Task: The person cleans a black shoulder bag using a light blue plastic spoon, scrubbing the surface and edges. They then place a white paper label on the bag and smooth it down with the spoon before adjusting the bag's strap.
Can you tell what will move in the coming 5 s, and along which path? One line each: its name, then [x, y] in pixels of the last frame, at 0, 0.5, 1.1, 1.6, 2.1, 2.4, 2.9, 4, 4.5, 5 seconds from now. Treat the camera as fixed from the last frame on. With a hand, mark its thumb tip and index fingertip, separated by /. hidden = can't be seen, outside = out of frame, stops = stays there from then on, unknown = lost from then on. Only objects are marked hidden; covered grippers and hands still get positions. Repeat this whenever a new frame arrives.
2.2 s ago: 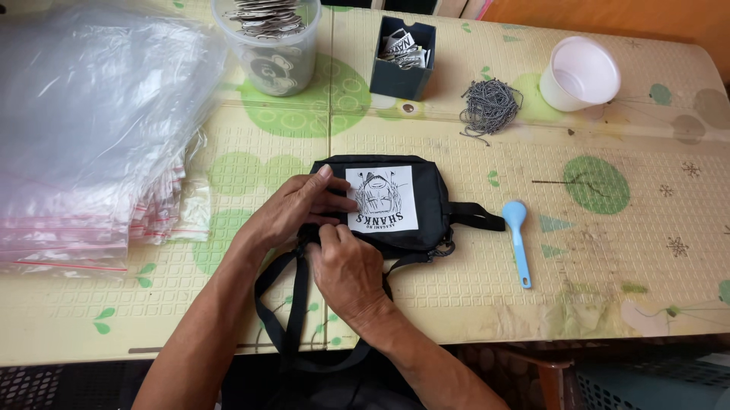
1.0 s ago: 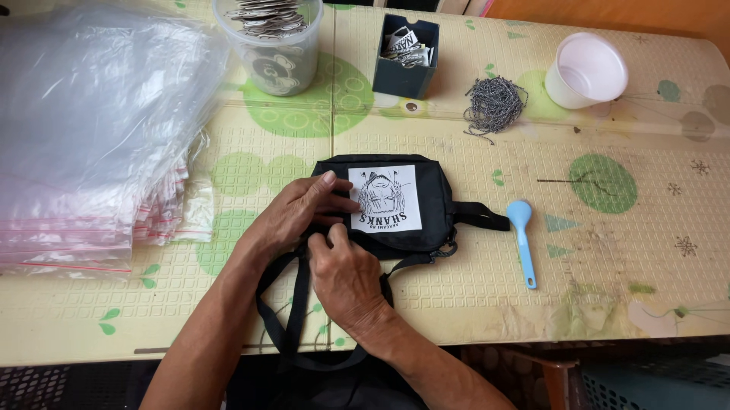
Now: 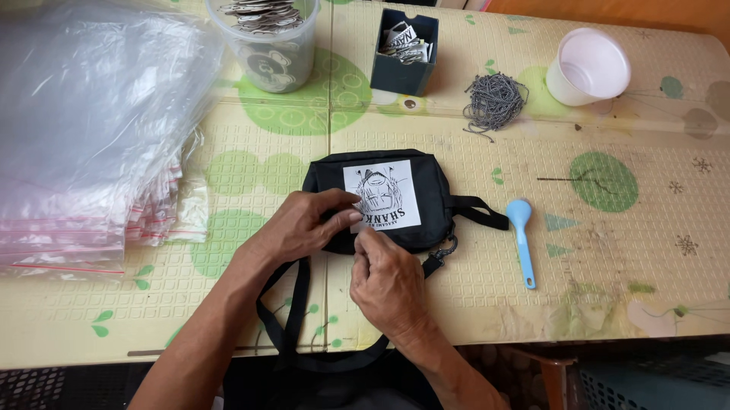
left hand: [359, 216]/[360, 204] [347, 241]/[343, 242] [392, 224]/[385, 227] [394, 230]/[384, 230] [394, 238]/[419, 236] [398, 241]/[414, 242] [383, 247]/[399, 213] [299, 272]/[292, 278] [285, 246]/[270, 216] [286, 254]/[280, 237]
right hand: [365, 254]/[363, 257] [382, 267]/[397, 259] [424, 262]/[440, 266] [406, 232]/[439, 223] [431, 225]/[451, 201] [437, 233]/[451, 204] [426, 250]/[428, 240] [425, 230]/[430, 237] stops

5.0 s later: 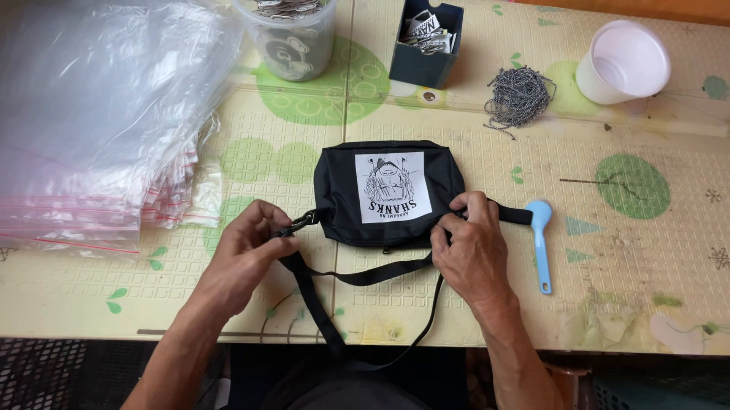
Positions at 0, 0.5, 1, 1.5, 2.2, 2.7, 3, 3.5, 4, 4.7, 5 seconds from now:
left hand: [295, 241]/[289, 224] [271, 248]/[267, 238] [244, 247]/[266, 241] [296, 262]/[290, 239] [406, 229]/[409, 221] [409, 224]/[415, 209] [416, 224]/[416, 200] [403, 215]/[411, 197] [405, 213]/[411, 193] [409, 209]/[411, 189] [417, 211]/[409, 194]
right hand: [440, 228]/[444, 235] [445, 224]/[444, 235] [444, 225]/[444, 239] [439, 227]/[443, 238] [435, 233]/[451, 230] [443, 203]/[454, 193] [452, 214]/[455, 194] [443, 222]/[460, 192] [420, 238]/[455, 196] [434, 222]/[461, 196] [443, 215]/[464, 190]

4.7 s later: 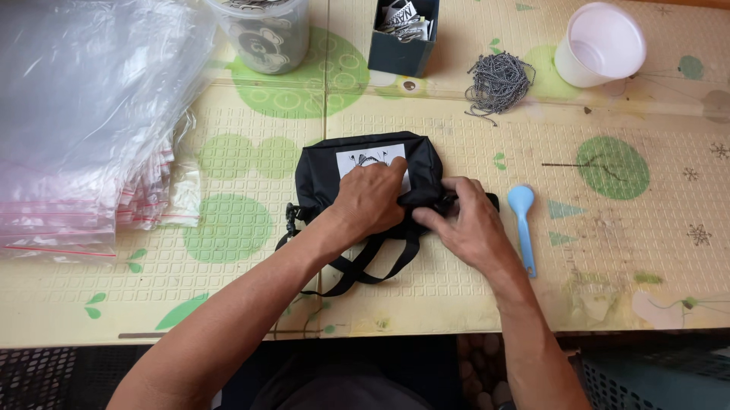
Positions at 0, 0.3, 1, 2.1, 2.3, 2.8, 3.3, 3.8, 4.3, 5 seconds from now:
left hand: [393, 201]/[394, 181] [400, 202]/[391, 185] [405, 212]/[391, 192] [397, 216]/[389, 192] [399, 216]/[390, 190] [402, 205]/[389, 192] [401, 208]/[391, 192] [392, 206]/[387, 199] [395, 217]/[386, 193] [386, 219]/[388, 205]
right hand: [418, 212]/[444, 185] [427, 205]/[446, 180] [433, 210]/[446, 180] [434, 207]/[445, 179] [408, 219]/[436, 183] [435, 200]/[444, 183] [413, 202]/[442, 178] [435, 196]/[441, 183] [428, 210]/[462, 195] [373, 241]/[412, 228]

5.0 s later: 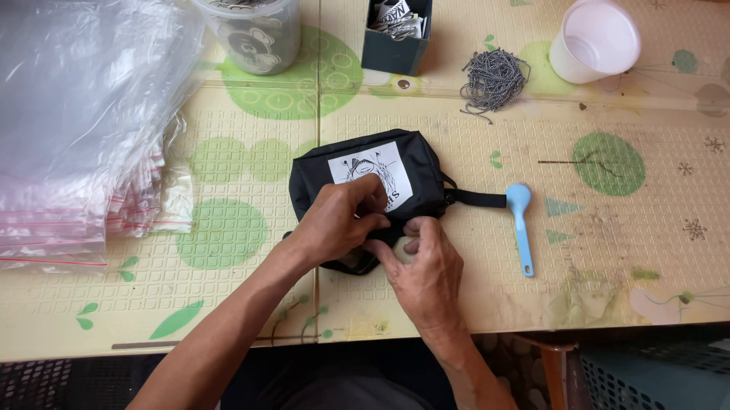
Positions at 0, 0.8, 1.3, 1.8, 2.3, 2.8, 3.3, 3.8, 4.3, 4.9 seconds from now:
left hand: [383, 222]/[384, 208] [387, 217]/[401, 207] [387, 230]/[414, 216] [387, 228]/[408, 219] [390, 212]/[403, 215] [356, 254]/[360, 246] [348, 245]/[354, 246] [387, 241]/[389, 228] [378, 241]/[379, 234] [378, 241]/[378, 233]
right hand: [371, 244]/[410, 230] [382, 249]/[406, 226] [419, 216]/[459, 196] [421, 209]/[443, 167] [416, 227]/[426, 227] [372, 259]/[390, 251] [410, 241]/[419, 255] [403, 253]/[428, 245] [437, 250]/[438, 240] [419, 253]/[438, 240]

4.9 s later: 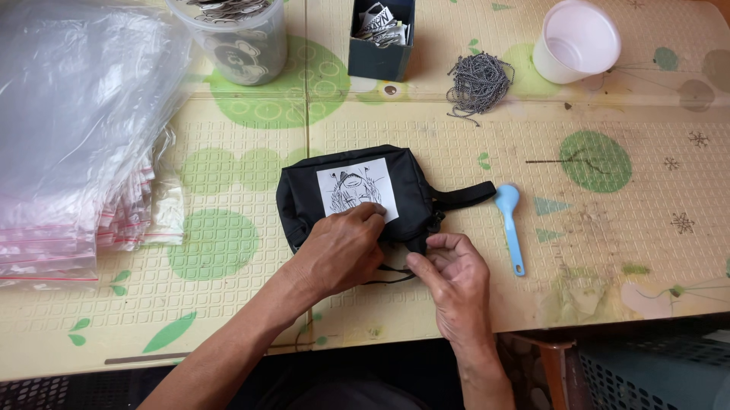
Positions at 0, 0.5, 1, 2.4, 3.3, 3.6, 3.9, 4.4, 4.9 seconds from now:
left hand: [368, 246]/[368, 238] [377, 248]/[381, 248] [385, 224]/[391, 225] [392, 257]/[403, 253] [384, 252]/[399, 242] [389, 246]/[389, 241] [391, 244]/[387, 242] [387, 256]/[392, 246] [388, 259]/[399, 248]
right hand: [409, 256]/[428, 243] [423, 252]/[429, 242] [405, 248]/[424, 237] [439, 238]/[452, 229] [434, 237]/[432, 238] [423, 243]/[429, 236] [403, 254]/[402, 258] [432, 237]/[438, 241] [435, 231]/[430, 231]

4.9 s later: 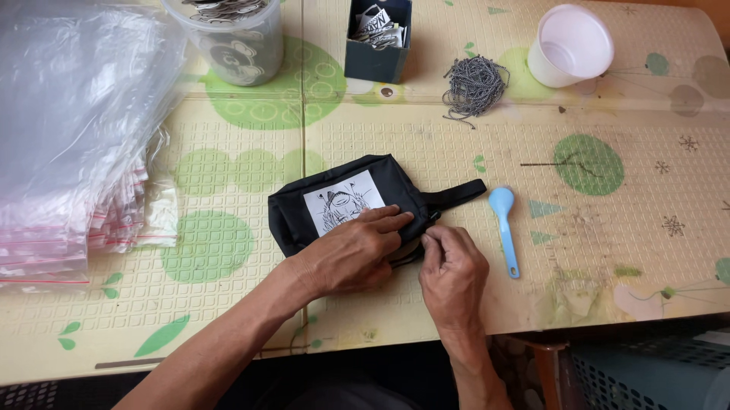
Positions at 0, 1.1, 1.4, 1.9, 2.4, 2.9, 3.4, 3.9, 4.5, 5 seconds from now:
black shoulder bag with white label: [348, 213] [360, 207] [358, 209] [357, 203] stops
small metal ball chain: hidden hidden hidden hidden hidden hidden hidden hidden [531, 71] [495, 105]
left hand: [384, 263]/[396, 251] [352, 237]/[328, 179] [349, 247]/[335, 182] [350, 237]/[323, 167] [350, 241]/[321, 166] [351, 237]/[313, 165] [353, 229]/[306, 159] [350, 221]/[310, 151] [344, 213]/[306, 145] [368, 184]/[367, 167]
right hand: [431, 234]/[426, 235] [385, 207]/[388, 172] [371, 214]/[387, 176] [374, 204]/[390, 165] [362, 221]/[389, 164] [364, 217]/[391, 165] [410, 182]/[422, 149] [531, 99]/[527, 98] [520, 62]/[513, 63] [505, 92]/[494, 98]

